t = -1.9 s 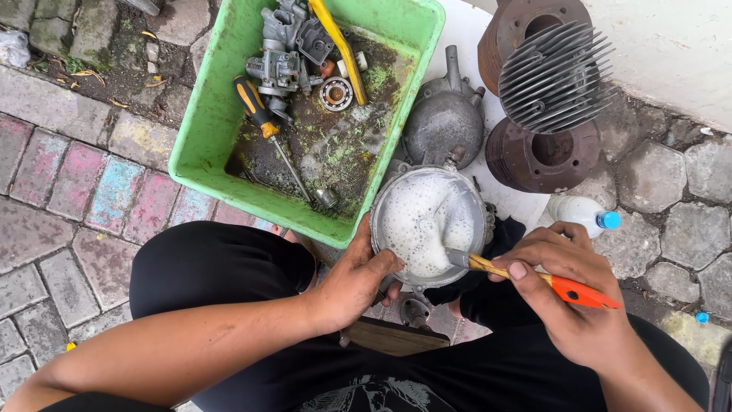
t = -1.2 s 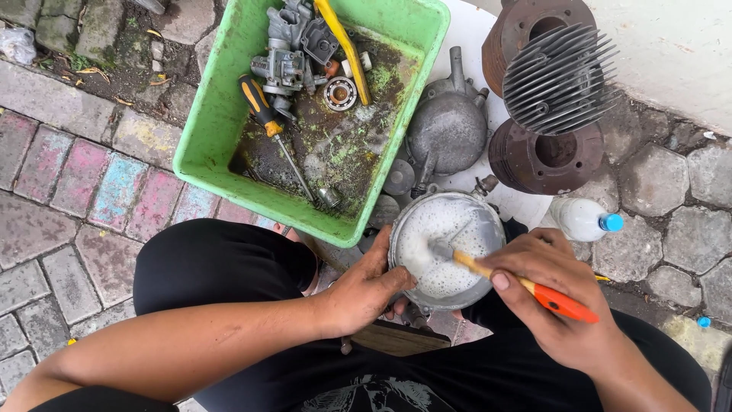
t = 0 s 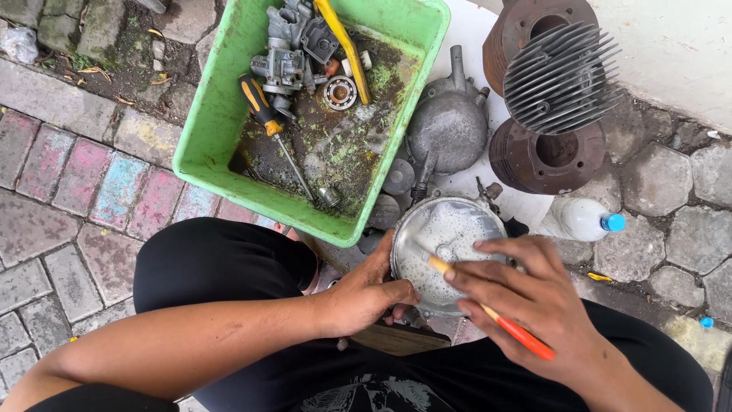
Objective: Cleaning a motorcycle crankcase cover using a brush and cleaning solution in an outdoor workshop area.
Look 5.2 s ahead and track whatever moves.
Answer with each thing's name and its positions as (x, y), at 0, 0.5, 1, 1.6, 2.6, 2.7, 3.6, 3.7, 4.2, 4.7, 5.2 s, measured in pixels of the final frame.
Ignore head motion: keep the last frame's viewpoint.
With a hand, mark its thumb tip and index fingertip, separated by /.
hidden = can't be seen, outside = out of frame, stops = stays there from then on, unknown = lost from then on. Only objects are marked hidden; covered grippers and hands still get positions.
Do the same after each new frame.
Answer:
round silver crankcase cover with foam: (450, 254) (439, 237) (437, 228) (432, 225) (431, 223) (433, 222) (443, 245) (444, 248) (434, 232) (434, 234) (429, 217)
brush with orange and wood handle: (484, 303) (524, 288) (526, 280) (533, 266) (531, 263) (531, 273) (512, 277) (516, 264) (522, 268) (504, 277) (509, 275)
left hand: (412, 293)/(420, 230) (409, 279)/(391, 212) (407, 274)/(399, 208) (403, 271)/(400, 214) (402, 269)/(390, 205) (403, 271)/(399, 212) (409, 288)/(401, 220) (410, 289)/(404, 221) (406, 271)/(377, 212) (405, 270)/(375, 214) (402, 257)/(383, 211)
right hand: (465, 297)/(457, 275) (503, 275)/(493, 270) (503, 279)/(496, 270) (516, 265)/(501, 258) (517, 265)/(500, 255) (516, 264)/(502, 251) (494, 271)/(482, 255) (496, 261)/(492, 248) (502, 260)/(498, 255) (488, 261)/(490, 260) (491, 270)/(482, 257)

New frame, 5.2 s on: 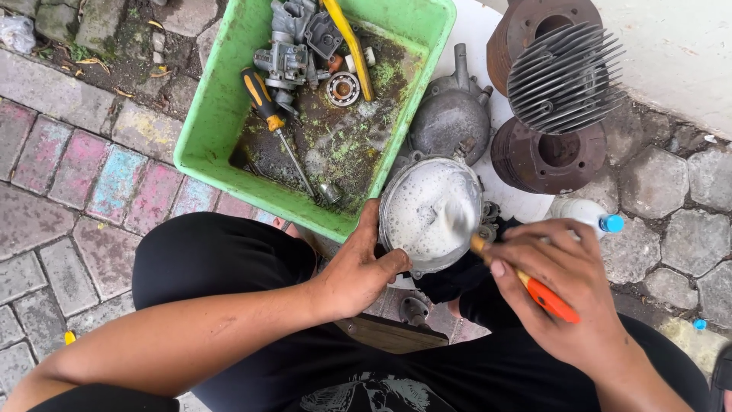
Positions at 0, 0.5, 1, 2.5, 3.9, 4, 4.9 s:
round silver crankcase cover with foam: (431, 214) (436, 220) (436, 222) (442, 238) (453, 261) (452, 260) (447, 247)
brush with orange and wood handle: (512, 271) (533, 280) (532, 262) (519, 267) (514, 273) (510, 281) (518, 274)
left hand: (405, 253)/(385, 208) (403, 261)/(405, 206) (404, 263)/(405, 210) (408, 277)/(410, 215) (413, 292)/(423, 231) (413, 295)/(423, 233) (411, 284)/(406, 218)
right hand: (495, 265)/(485, 253) (510, 268)/(496, 257) (513, 261)/(499, 251) (506, 263)/(489, 244) (497, 270)/(482, 255) (495, 275)/(476, 266) (499, 260)/(494, 260)

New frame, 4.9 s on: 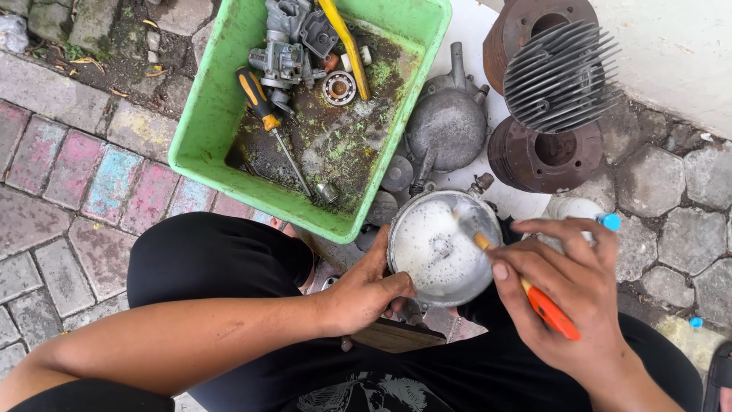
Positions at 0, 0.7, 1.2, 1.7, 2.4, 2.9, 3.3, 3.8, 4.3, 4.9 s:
round silver crankcase cover with foam: (445, 247) (427, 221) (436, 227) (448, 251) (440, 238) (438, 232) (435, 229) (435, 232) (434, 232) (446, 259)
brush with orange and wood handle: (516, 276) (513, 269) (504, 276) (503, 289) (532, 274) (525, 273) (520, 264) (496, 297) (515, 282) (500, 282)
left hand: (408, 285)/(404, 219) (400, 262)/(368, 206) (403, 273)/(371, 208) (410, 293)/(418, 226) (406, 281)/(392, 212) (404, 275)/(377, 208) (405, 270)/(376, 211) (404, 272)/(378, 209) (401, 272)/(377, 210) (411, 295)/(414, 231)
right hand: (496, 262)/(491, 262) (489, 269)/(482, 258) (487, 282)/(475, 271) (488, 288)/(471, 271) (508, 264)/(507, 273) (503, 266)/(501, 259) (498, 267)/(498, 259) (483, 299)/(462, 283) (493, 270)/(494, 273) (477, 279)/(470, 264)

